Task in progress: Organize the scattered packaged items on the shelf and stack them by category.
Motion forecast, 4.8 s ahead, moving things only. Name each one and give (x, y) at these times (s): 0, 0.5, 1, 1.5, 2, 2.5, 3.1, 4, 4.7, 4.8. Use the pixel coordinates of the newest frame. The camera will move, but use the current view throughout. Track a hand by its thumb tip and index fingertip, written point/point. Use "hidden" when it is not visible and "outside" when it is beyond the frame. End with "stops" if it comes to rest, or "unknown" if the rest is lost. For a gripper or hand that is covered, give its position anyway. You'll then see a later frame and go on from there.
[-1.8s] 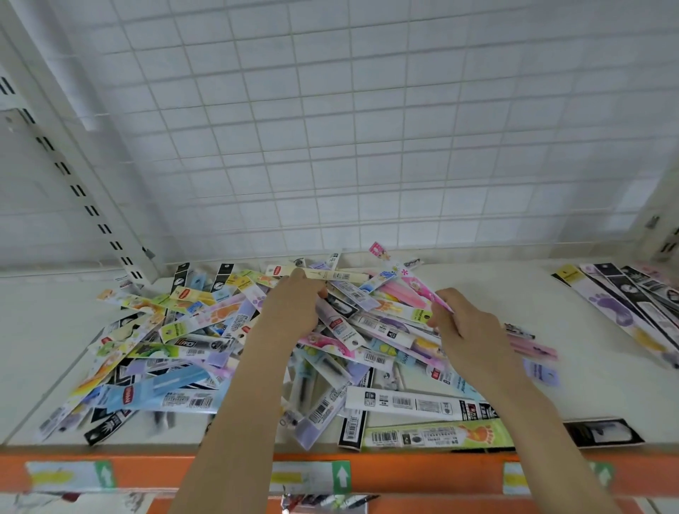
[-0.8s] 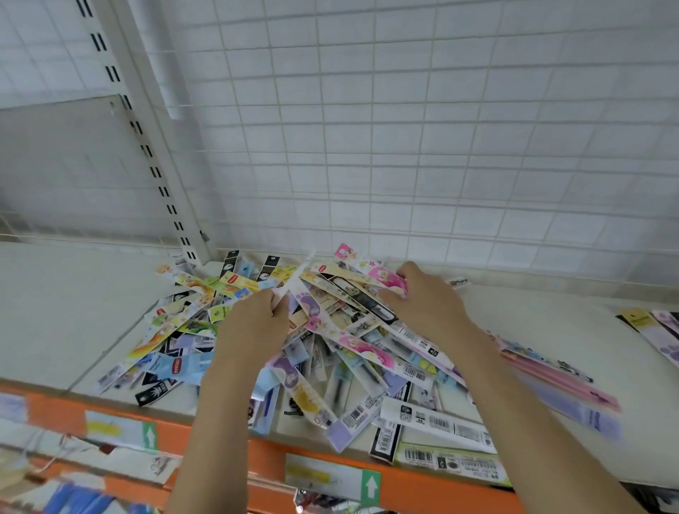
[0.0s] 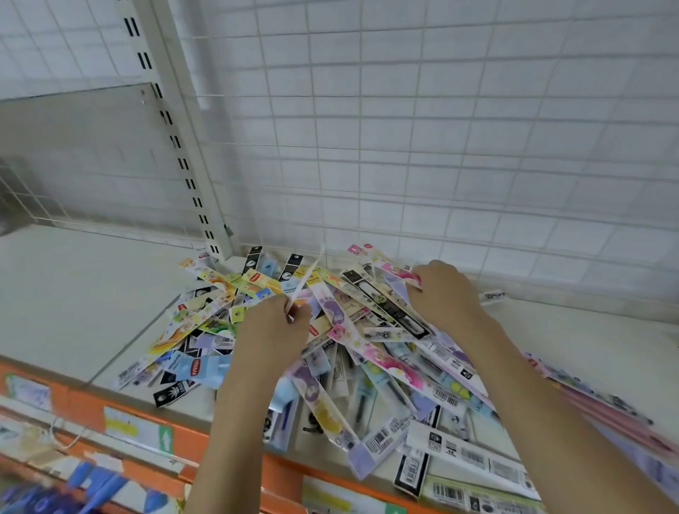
bunch of pink refill packets: (388, 266) (426, 270) (416, 305) (390, 358) (458, 318) (500, 332) (519, 354) outside outside outside
bunch of blue, yellow and white refill packets: (303, 282) (330, 285) (309, 256) (301, 297) (331, 315) (365, 327) (361, 293) (420, 406) (538, 453) (545, 457)
pink floral refill packet: (395, 368) (395, 368) (395, 368) (368, 393) hidden hidden hidden hidden hidden hidden
green and orange refill packet: (486, 498) (486, 498) (486, 498) (486, 498) (486, 498) (486, 498) (486, 498) (486, 498) (526, 496) (531, 493)
left hand: (300, 301)/(283, 325) (350, 305)/(323, 310) (323, 271)/(312, 301) (312, 300)/(301, 330) (324, 325)/(313, 348) (363, 350)/(343, 363) (357, 320)/(360, 341) (443, 422)/(473, 428) outside/(519, 508) outside/(525, 509)
right hand: (412, 278)/(415, 288) (444, 299)/(457, 318) (426, 326)/(443, 351) (383, 408)/(399, 400) (453, 347)/(464, 347) (485, 353)/(510, 386) (512, 385)/(512, 361) (676, 435)/(644, 427) outside outside

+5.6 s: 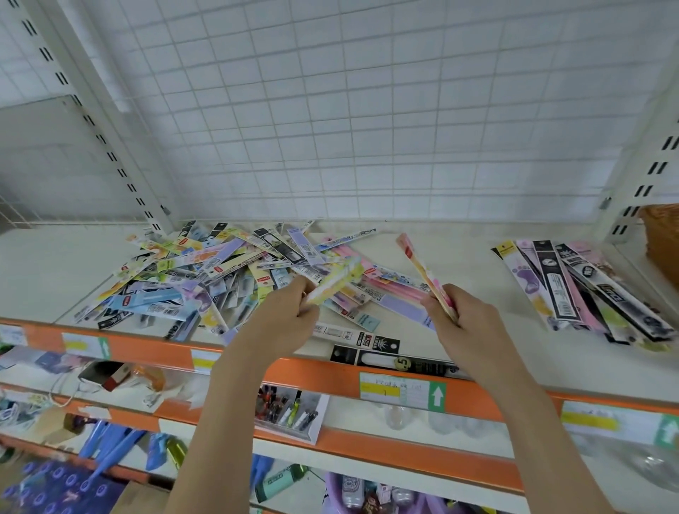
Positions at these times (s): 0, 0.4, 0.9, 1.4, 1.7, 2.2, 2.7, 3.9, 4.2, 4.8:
bunch of pink refill packets: (428, 278) (425, 286) (403, 321) (400, 278) (379, 277) (326, 235) (293, 226) (326, 217) (320, 217) (267, 218)
bunch of blue, yellow and white refill packets: (331, 284) (340, 302) (299, 285) (250, 278) (233, 284) (195, 245) (160, 217) (288, 231) (275, 227) (142, 226)
black refill packet: (401, 362) (401, 362) (390, 362) (413, 306) (376, 268) hidden hidden hidden hidden hidden
black-bordered refill packet: (278, 245) (278, 245) (278, 245) (278, 245) (278, 245) (278, 245) (278, 245) (294, 265) (272, 266) (149, 276)
left hand: (317, 301)/(319, 295) (333, 331)/(320, 330) (284, 303)/(281, 303) (249, 300)/(256, 318) (240, 297)/(236, 325) (197, 259)/(194, 283) (175, 233)/(146, 244) (285, 242)/(267, 251) (263, 247)/(256, 251) (153, 248)/(159, 257)
right hand: (427, 296)/(441, 322) (428, 304)/(441, 326) (403, 363)/(415, 354) (409, 293)/(408, 286) (373, 288)/(389, 295) (331, 247)/(339, 264) (293, 244)/(309, 247) (329, 239)/(337, 242) (326, 238)/(329, 242) (276, 235)/(281, 238)

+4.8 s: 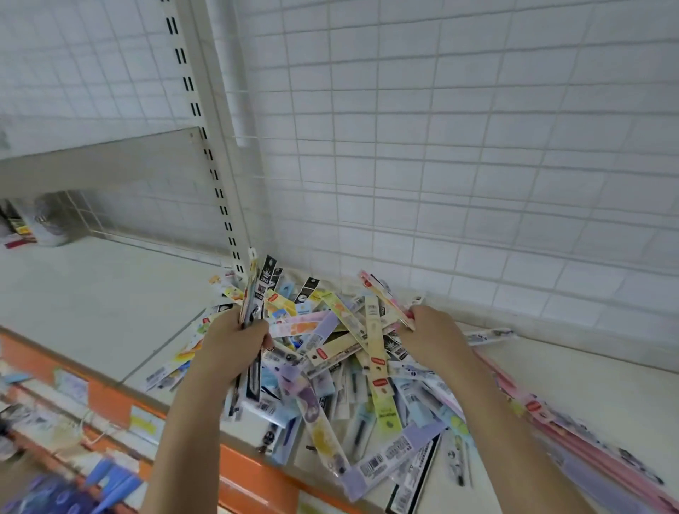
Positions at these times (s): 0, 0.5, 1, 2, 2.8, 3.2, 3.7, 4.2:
bunch of pink refill packets: (388, 300) (366, 306) (445, 278) (491, 294) (421, 344) (421, 327) (380, 307) (321, 298)
bunch of blue, yellow and white refill packets: (256, 297) (263, 299) (324, 295) (357, 289) (309, 294) (292, 290) (246, 295) (212, 301)
cream refill packet with red logo: (375, 334) (373, 357) (420, 332) (484, 354) hidden hidden hidden hidden
left hand: (263, 326)/(269, 341) (271, 313)/(250, 336) (320, 309)/(305, 328) (350, 318)/(344, 322) (317, 315)/(314, 334) (299, 309)/(280, 329) (250, 313)/(228, 333) (218, 317)/(199, 339)
right hand: (399, 324)/(403, 329) (367, 324)/(384, 338) (425, 318)/(426, 326) (476, 330)/(488, 340) (421, 367)/(436, 381) (409, 341)/(431, 366) (381, 344)/(391, 319) (311, 318)/(341, 329)

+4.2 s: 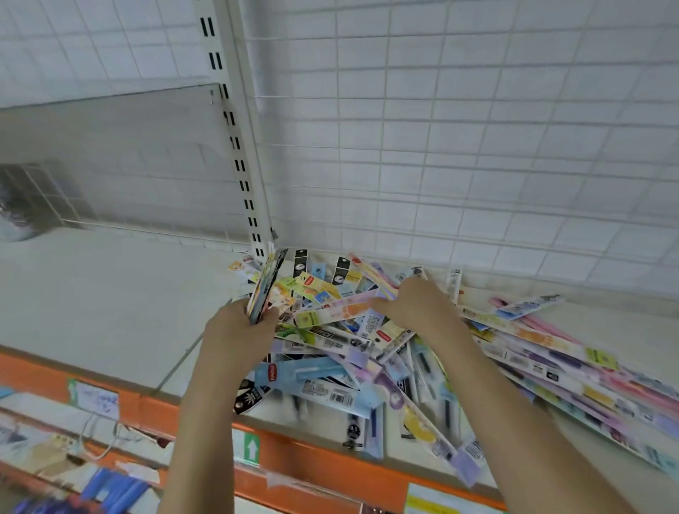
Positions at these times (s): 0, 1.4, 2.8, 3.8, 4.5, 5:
bunch of pink refill packets: (377, 276) (533, 302) (455, 307) (445, 276) (428, 280) (465, 288)
bunch of blue, yellow and white refill packets: (265, 286) (427, 282) (307, 293) (315, 293) (331, 283) (380, 291)
orange and lime refill packet: (337, 311) (337, 311) (337, 311) (337, 311) (337, 311) (386, 306)
left hand: (272, 305)/(259, 331) (438, 301)/(404, 301) (318, 311)/(310, 329) (313, 310)/(306, 338) (328, 304)/(309, 322) (365, 309)/(345, 298)
right hand: (365, 299)/(405, 307) (508, 341)/(523, 346) (455, 347)/(472, 341) (452, 301)/(460, 315) (438, 312)/(454, 326) (451, 312)/(473, 332)

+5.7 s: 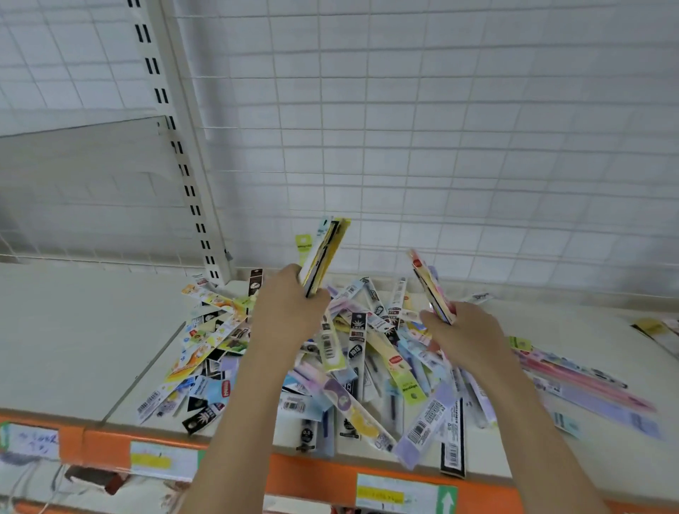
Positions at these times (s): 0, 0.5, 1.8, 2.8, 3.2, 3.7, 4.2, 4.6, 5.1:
bunch of pink refill packets: (432, 287) (611, 288) outside outside outside outside outside outside hidden
bunch of blue, yellow and white refill packets: (323, 258) (410, 258) (527, 301) (628, 315) (605, 358) (631, 362) (645, 353) stops
orange and lime refill packet: (321, 313) (458, 263) (667, 313) outside hidden hidden hidden hidden hidden
left hand: (324, 285)/(310, 293) (461, 274)/(458, 283) (649, 324)/(629, 334) outside outside/(667, 347) outside (532, 353)/(523, 350) (405, 370)/(416, 390) (283, 345)/(285, 355)
right hand: (424, 310)/(429, 333) (586, 302)/(593, 321) outside outside outside outside (642, 350)/(633, 355) (518, 366)/(515, 374) (420, 354)/(423, 364)

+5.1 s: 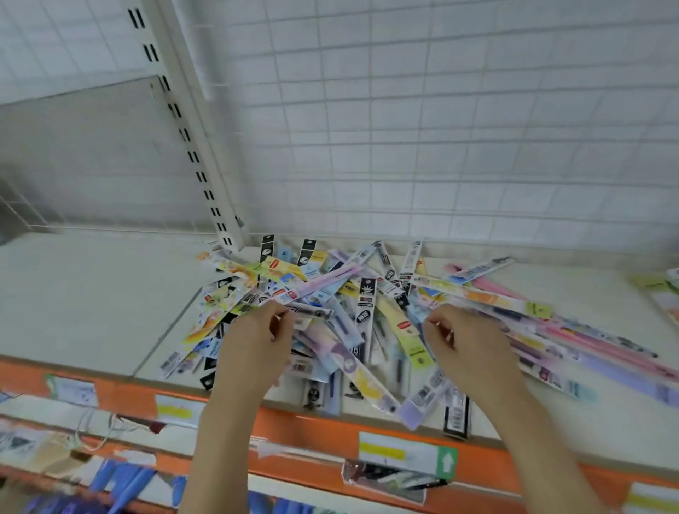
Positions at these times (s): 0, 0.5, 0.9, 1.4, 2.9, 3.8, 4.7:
black and white leaf-print refill packet: (364, 318) (362, 310) (375, 270) (395, 272) (284, 273) (265, 259) (242, 295)
pale pink refill packet: (324, 282) (324, 282) (324, 282) (337, 278) (240, 290) (209, 272) (199, 282)
left hand: (288, 311)/(290, 320) (217, 329)/(225, 334) (239, 334)/(246, 341) (321, 270)/(311, 271) (217, 319)/(202, 322) (171, 296)/(179, 304) (172, 287)/(175, 303)
right hand: (426, 320)/(429, 331) (355, 309)/(377, 329) (376, 262)/(382, 271) (404, 269)/(407, 276) (279, 276)/(290, 278) (295, 275)/(287, 273) (238, 309)/(262, 295)

